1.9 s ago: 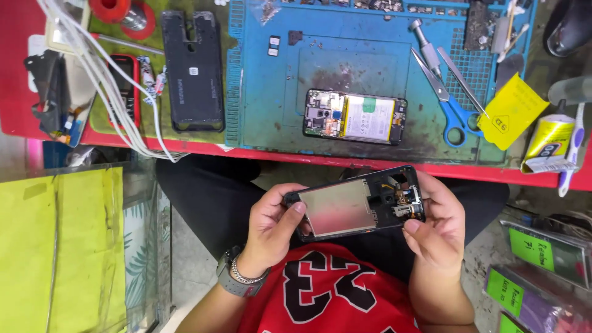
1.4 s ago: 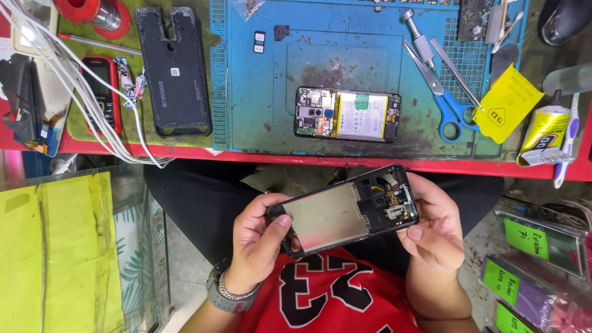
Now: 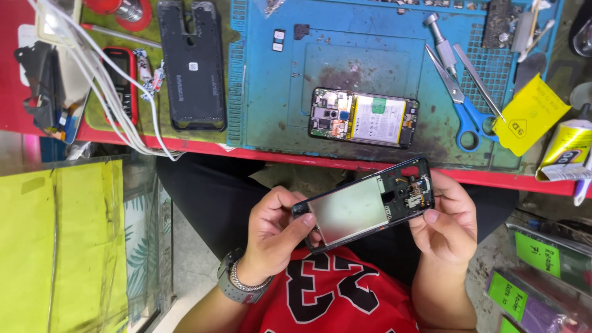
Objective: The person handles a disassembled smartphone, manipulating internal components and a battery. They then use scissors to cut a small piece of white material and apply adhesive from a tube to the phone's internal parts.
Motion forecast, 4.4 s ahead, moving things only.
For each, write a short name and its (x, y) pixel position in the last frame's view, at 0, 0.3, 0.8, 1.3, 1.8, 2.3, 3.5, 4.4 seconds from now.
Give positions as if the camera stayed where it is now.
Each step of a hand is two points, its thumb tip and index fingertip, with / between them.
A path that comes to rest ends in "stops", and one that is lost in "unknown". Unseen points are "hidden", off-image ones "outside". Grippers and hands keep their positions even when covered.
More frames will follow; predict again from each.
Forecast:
black phone frame with silver plate: (363, 205) (370, 192) (374, 185) (375, 190) (375, 190) (378, 188) (362, 188) (339, 183)
left hand: (313, 216)/(300, 219) (316, 213)/(307, 211) (315, 204)/(312, 203) (317, 211)/(312, 206) (318, 217)/(309, 212) (318, 211)/(311, 204) (334, 216)/(312, 178) (343, 207)/(345, 214)
right hand: (429, 215)/(429, 172) (427, 210)/(420, 168) (399, 214)/(397, 193) (389, 224)/(393, 192) (392, 224)/(394, 193) (392, 226)/(394, 195) (388, 202)/(396, 192) (357, 221)/(362, 202)

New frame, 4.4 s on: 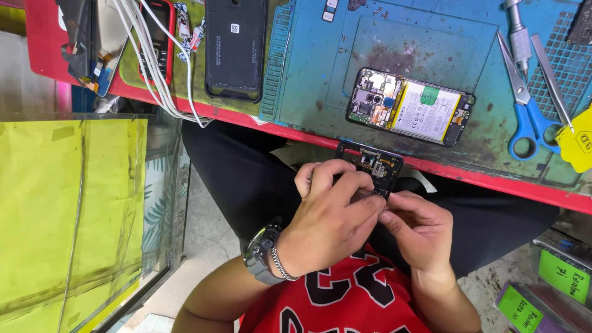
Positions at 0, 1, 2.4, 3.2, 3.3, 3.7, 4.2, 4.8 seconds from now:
black phone frame with silver plate: (370, 176) (367, 179) (358, 246) (359, 239) (363, 229) (369, 227) (369, 232) (376, 236)
left hand: (375, 203)/(376, 211) (366, 205)/(372, 205) (352, 209)/(350, 204) (348, 201)/(358, 207) (349, 197)/(361, 199) (358, 201)/(366, 198) (358, 210)/(367, 209) (354, 201)/(366, 203)
right hand: (381, 217)/(390, 198) (382, 219)/(389, 194) (369, 214)/(366, 196) (388, 201)/(395, 185) (410, 220)/(416, 224) (376, 251)/(380, 251) (375, 251)/(378, 255) (470, 276)/(504, 244)

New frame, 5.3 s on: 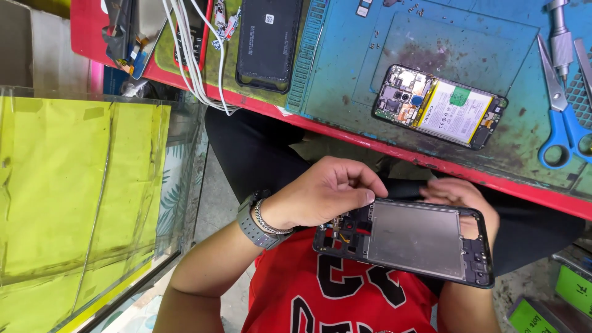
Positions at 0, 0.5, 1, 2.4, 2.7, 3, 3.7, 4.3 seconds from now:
black phone frame with silver plate: (403, 240) (406, 233) (412, 229) (410, 231) (405, 231) (410, 232) (403, 236) (401, 236)
left hand: (374, 194)/(386, 195) (377, 198)/(391, 191) (380, 203)/(387, 201) (379, 202)/(385, 199) (381, 202)/(378, 204) (378, 207)/(388, 198) stops
right hand: (430, 206)/(436, 183) (410, 246)/(410, 192) (429, 266)/(420, 194) (424, 266)/(412, 192) (418, 266)/(408, 193) (424, 268)/(410, 193) (414, 274)/(412, 201) (412, 273)/(408, 199)

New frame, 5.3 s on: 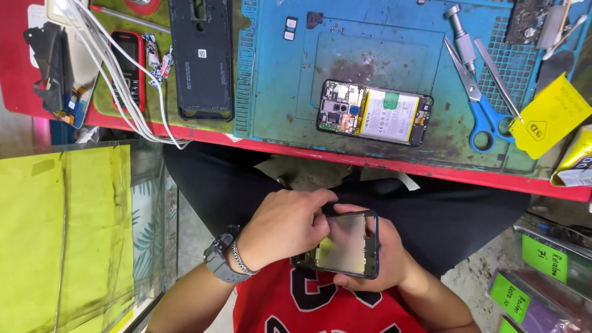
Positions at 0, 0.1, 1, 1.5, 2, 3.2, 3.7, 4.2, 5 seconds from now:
black phone frame with silver plate: (339, 244) (340, 245) (376, 204) (291, 89) (260, 88) (258, 96) stops
yellow 9D paper packet: (549, 117) (549, 117) (549, 117) (549, 117) (549, 117) (568, 119) outside outside (516, 183)
left hand: (316, 215)/(332, 201) (317, 216)/(333, 201) (324, 240)/(328, 170) (275, 146)/(234, 97) (286, 137)/(221, 115) (338, 168)/(321, 183) (346, 181)/(327, 192) (366, 199)/(347, 195) (528, 176)/(521, 172)
right hand: (339, 280)/(340, 208) (340, 280)/(340, 208) (395, 242)/(398, 161) (336, 218)/(330, 192) (336, 205)/(333, 185) (550, 142)/(571, 153) outside outside (538, 194)/(527, 195)

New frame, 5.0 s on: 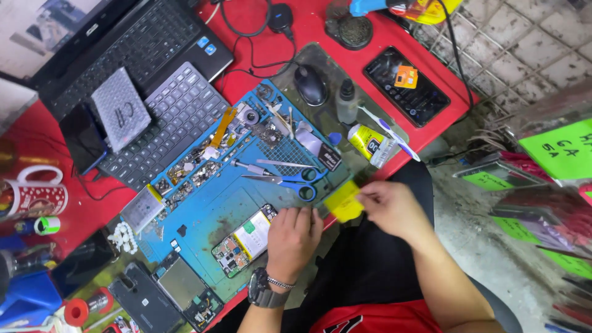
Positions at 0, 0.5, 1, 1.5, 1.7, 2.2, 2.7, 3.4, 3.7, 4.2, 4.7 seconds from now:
blue-handled scissors: (285, 181) (285, 181) (285, 181) (285, 181) (285, 181) (285, 181) (285, 181) (270, 192) (299, 255) (302, 327) (301, 318)
yellow 9D paper packet: (344, 201) (334, 216) stops
small white strip with black smudges: hidden hidden hidden (351, 169) (348, 181) (340, 233) (310, 288) outside outside outside outside
left hand: (316, 212)/(310, 214) (316, 216)/(311, 212) (307, 214)/(304, 214) (303, 212)/(303, 212) (310, 215)/(307, 216) (334, 252)/(328, 218) (298, 288)/(305, 296) outside outside outside outside
right hand: (357, 197)/(356, 201) (356, 194)/(350, 163) (349, 190)/(347, 158) (365, 202)/(362, 188) (372, 208)/(363, 193) (357, 229)/(357, 225) (316, 288)/(307, 278) (288, 211)/(271, 192) (311, 294)/(294, 274) outside/(293, 329) outside/(294, 330)

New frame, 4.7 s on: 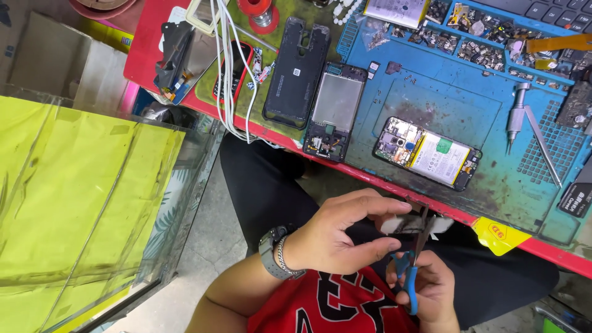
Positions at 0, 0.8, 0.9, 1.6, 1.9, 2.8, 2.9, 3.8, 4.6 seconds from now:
blue-handled scissors: (413, 259) (404, 270) (404, 271) (381, 276) (379, 273) (376, 274) (376, 274) (375, 278) (374, 281)
small white strip with black smudges: (416, 225) (391, 237) (390, 237) (404, 234) (403, 233) (403, 235) stops
left hand: (396, 241)/(406, 208) (353, 248)/(406, 199) (354, 248)/(408, 199) (373, 244)/(418, 203) (374, 245)/(418, 203) (369, 248)/(417, 211) (368, 248)/(417, 213) (371, 254)/(408, 234) (372, 259)/(405, 238)
right hand: (400, 298)/(403, 259) (407, 311)/(389, 272) (406, 311)/(388, 272) (390, 322)/(363, 268) (383, 321)/(365, 268) (383, 326)/(373, 273) (382, 327)/(373, 273) (381, 326)/(366, 282) (380, 331)/(373, 285)

